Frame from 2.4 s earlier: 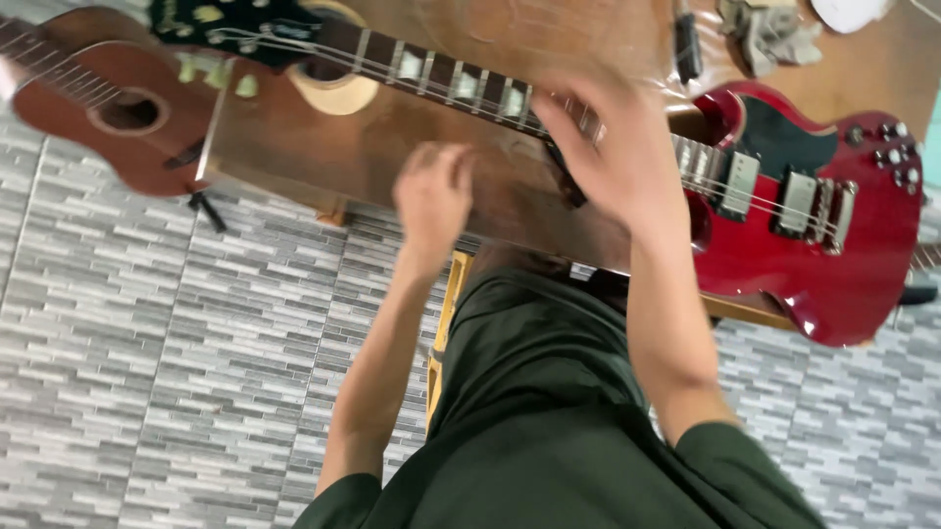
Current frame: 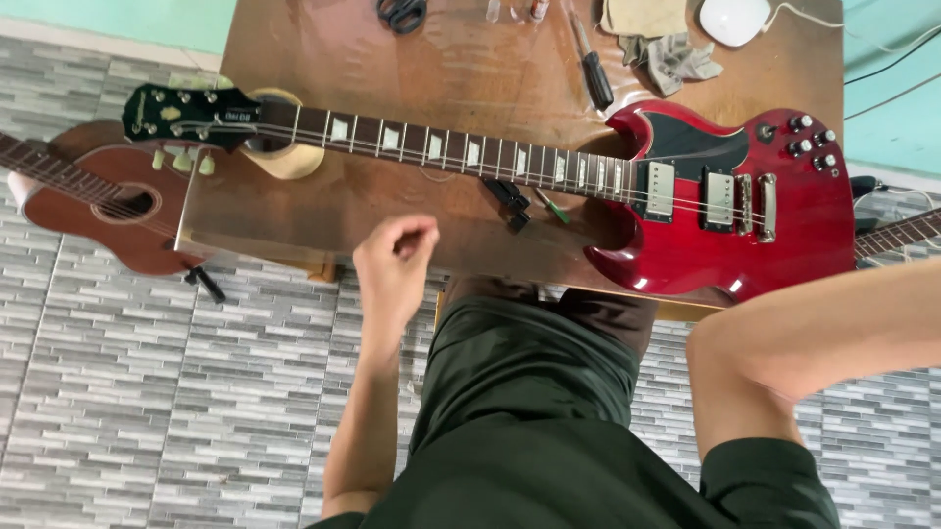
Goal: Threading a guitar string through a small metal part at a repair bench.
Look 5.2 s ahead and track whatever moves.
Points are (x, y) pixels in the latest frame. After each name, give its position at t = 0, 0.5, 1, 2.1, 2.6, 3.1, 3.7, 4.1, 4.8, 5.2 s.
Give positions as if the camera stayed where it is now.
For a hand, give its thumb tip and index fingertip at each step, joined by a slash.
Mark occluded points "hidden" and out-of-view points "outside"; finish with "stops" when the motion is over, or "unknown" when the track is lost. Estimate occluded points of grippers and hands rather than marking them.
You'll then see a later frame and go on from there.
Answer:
thin steel guitar string: hidden hidden hidden (569, 352) (570, 354) (571, 356) (578, 350) (574, 349) (584, 346) (586, 344)
left hand: (433, 234)/(437, 222) (431, 189)/(439, 178) (531, 302)/(515, 291) (562, 314)/(570, 299) (541, 277)/(547, 296) (556, 310)/(561, 303) (584, 317)/(573, 308) (576, 331)/(572, 321) (581, 325)/(574, 313) (585, 329)/(572, 313)

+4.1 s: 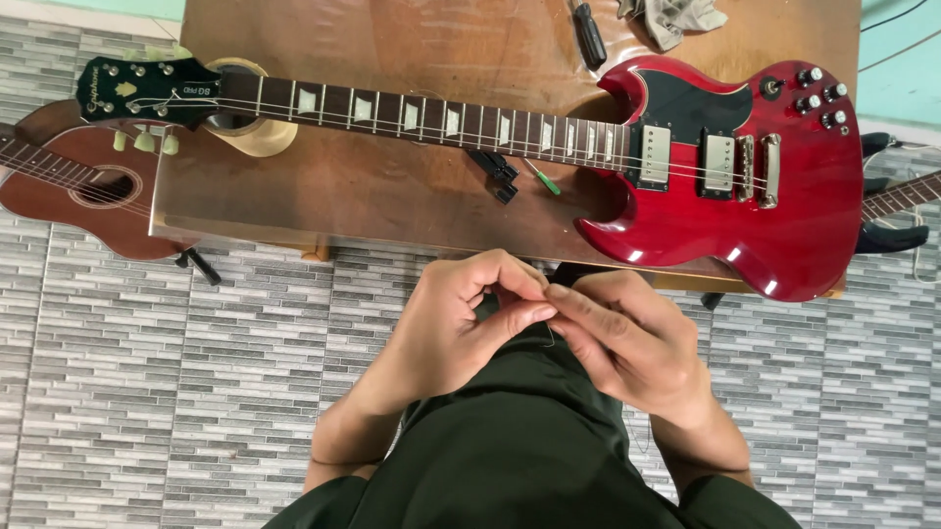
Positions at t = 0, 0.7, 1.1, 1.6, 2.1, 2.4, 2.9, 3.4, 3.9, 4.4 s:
thin steel guitar string: (550, 329) (560, 326) (562, 324) (560, 326) (557, 329) (555, 330) (553, 328) (555, 332) (528, 280) (550, 325)
tiny metal string ball end: hidden hidden (562, 304) (557, 298) (543, 304) (539, 291) (538, 282) (537, 276) (523, 280) hidden
left hand: (552, 310)/(548, 299) (556, 303)/(549, 291) (560, 308)/(547, 291) (550, 299)/(533, 291) (538, 306)/(520, 298) (543, 299)/(528, 286) (553, 302)/(545, 293) (532, 272)/(516, 270) (524, 275)/(501, 277) (400, 184)/(393, 184)
right hand: (557, 311)/(546, 288) (564, 302)/(564, 301) (567, 306)/(571, 309) (568, 298)/(565, 304) (567, 300)/(559, 302) (570, 300)/(561, 304) (558, 290)/(562, 306) (556, 278)/(550, 281) (525, 285)/(531, 294) (544, 258)/(544, 264)

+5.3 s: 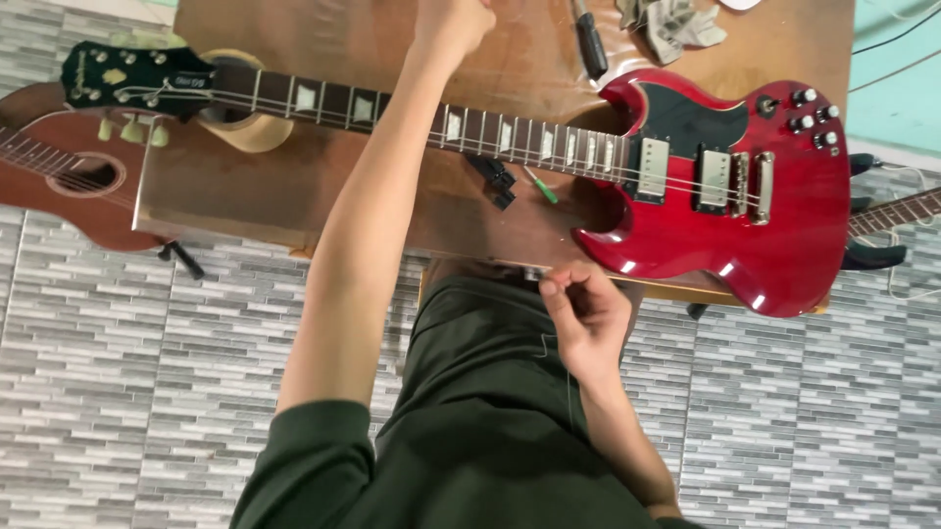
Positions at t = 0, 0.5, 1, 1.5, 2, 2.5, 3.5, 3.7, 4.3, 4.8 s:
thin steel guitar string: (559, 345) (574, 346) (578, 346) (584, 356) (581, 349) (597, 346) (597, 360) stops
tiny purple string ball end: hidden hidden hidden hidden hidden (591, 334) (590, 360) (594, 365) (591, 362) (590, 357)
right hand: (547, 278)/(549, 279) (564, 285)/(564, 287) (578, 276)/(580, 275) (604, 322)/(606, 313) (602, 329)/(611, 313) (611, 339)/(607, 336) (610, 364)/(616, 358) (609, 366)/(615, 360) (607, 368)/(608, 359) (604, 357)/(603, 354)

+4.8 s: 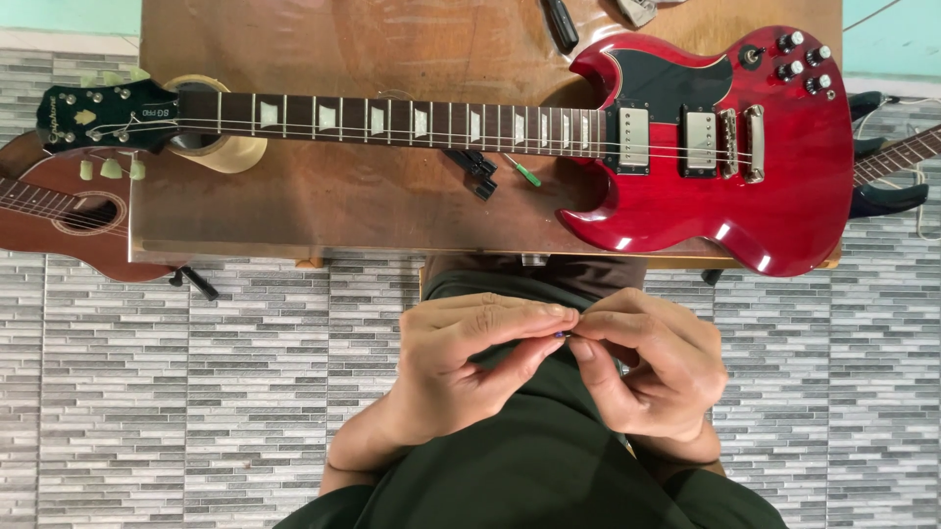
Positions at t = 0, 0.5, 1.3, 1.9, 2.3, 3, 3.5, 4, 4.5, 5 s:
thin steel guitar string: (570, 334) (565, 333) (571, 344) (575, 352) (570, 361) (603, 420) (597, 427) (585, 431) (573, 433) (601, 430)
tiny purple string ball end: (560, 335) (554, 334) (558, 343) (560, 351) (561, 354) (584, 359) hidden hidden hidden (568, 375)
left hand: (562, 334)/(559, 318) (558, 337)/(551, 318) (563, 339)/(549, 298) (562, 358)/(535, 335) (560, 358)/(532, 333) (575, 368)/(502, 342) (566, 356)/(490, 330) (561, 354)/(480, 336) (551, 346)/(467, 338) (562, 386)/(472, 383)
right hand: (577, 334)/(578, 330) (572, 335)/(579, 328) (570, 332)/(554, 321) (577, 358)/(592, 344) (571, 362)/(588, 356) (576, 380)/(570, 354) (562, 364)/(582, 348) (562, 367)/(589, 351) (544, 358)/(570, 350) (617, 366)/(537, 388)

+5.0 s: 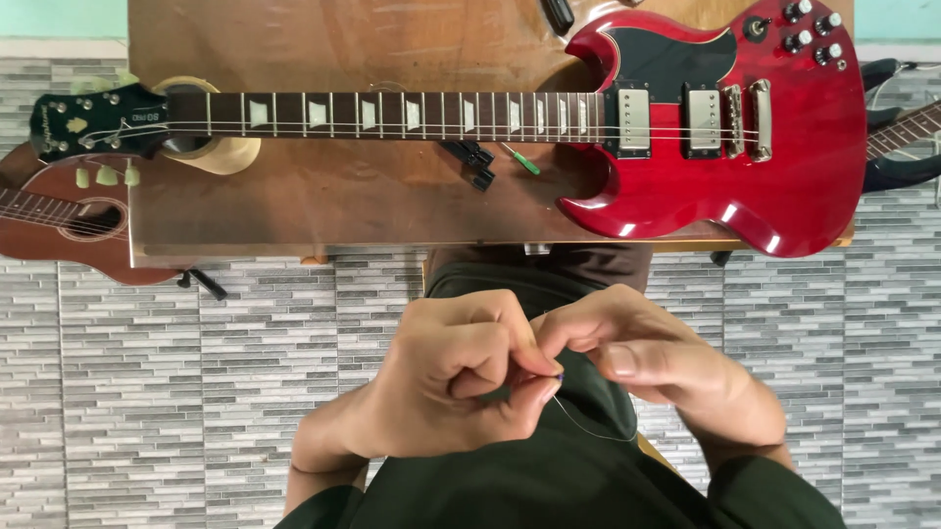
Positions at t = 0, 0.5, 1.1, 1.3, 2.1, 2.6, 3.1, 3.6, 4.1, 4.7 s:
thin steel guitar string: (593, 432) (590, 428) (595, 435) (582, 430) (553, 325) (543, 313) (538, 306) (543, 308) (545, 309) (566, 384)
tiny purple string ball end: (559, 376) (560, 363) hidden hidden (520, 364) (516, 311) hidden hidden hidden hidden
left hand: (554, 387)/(461, 387) (556, 373)/(510, 385) (551, 408)/(456, 406) (551, 411)/(453, 410) (515, 369)/(417, 358) (514, 304)/(495, 271) (420, 184)/(421, 178) (424, 173)/(423, 167) (410, 180)/(413, 175) (540, 295)/(542, 274)
right hand: (604, 370)/(529, 389) (574, 380)/(554, 385) (566, 409)/(534, 414) (564, 417)/(532, 416) (537, 381)/(551, 353) (521, 335)/(522, 326) (539, 285)/(531, 283) (546, 283)/(537, 284) (548, 273)/(539, 273) (544, 289)/(536, 290)

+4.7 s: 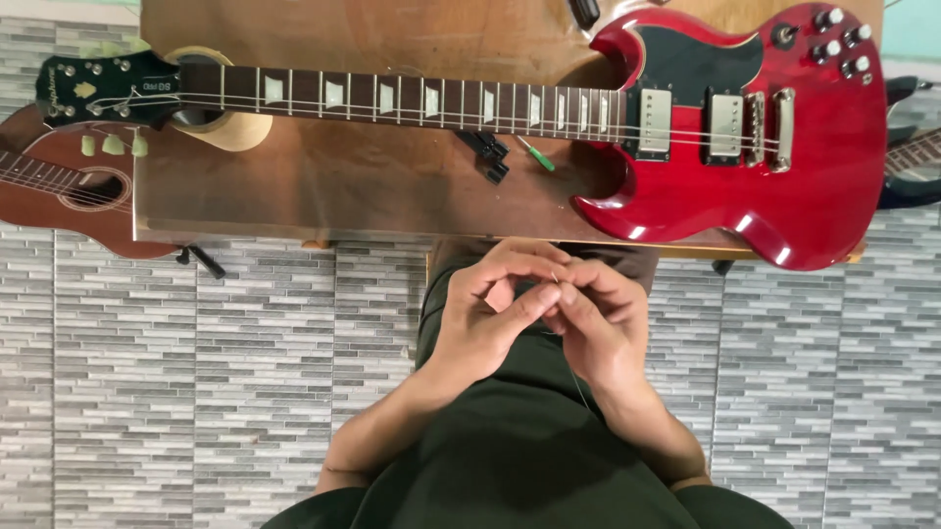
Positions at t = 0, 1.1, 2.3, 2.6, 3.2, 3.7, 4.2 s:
thin steel guitar string: (579, 385) (592, 213) (569, 197) (570, 197) (581, 187) (573, 181) (612, 187)
left hand: (558, 293)/(561, 272) (571, 355)/(573, 351) (563, 353)/(584, 358) (589, 362)/(586, 354) (598, 380)/(588, 386) (592, 381)/(587, 407) (603, 386)/(592, 377)
right hand: (561, 287)/(552, 288) (595, 383)/(620, 347) (613, 354)/(618, 362) (616, 351)/(611, 367) (605, 391)/(619, 377) (619, 399)/(634, 389) (613, 371)/(625, 377)

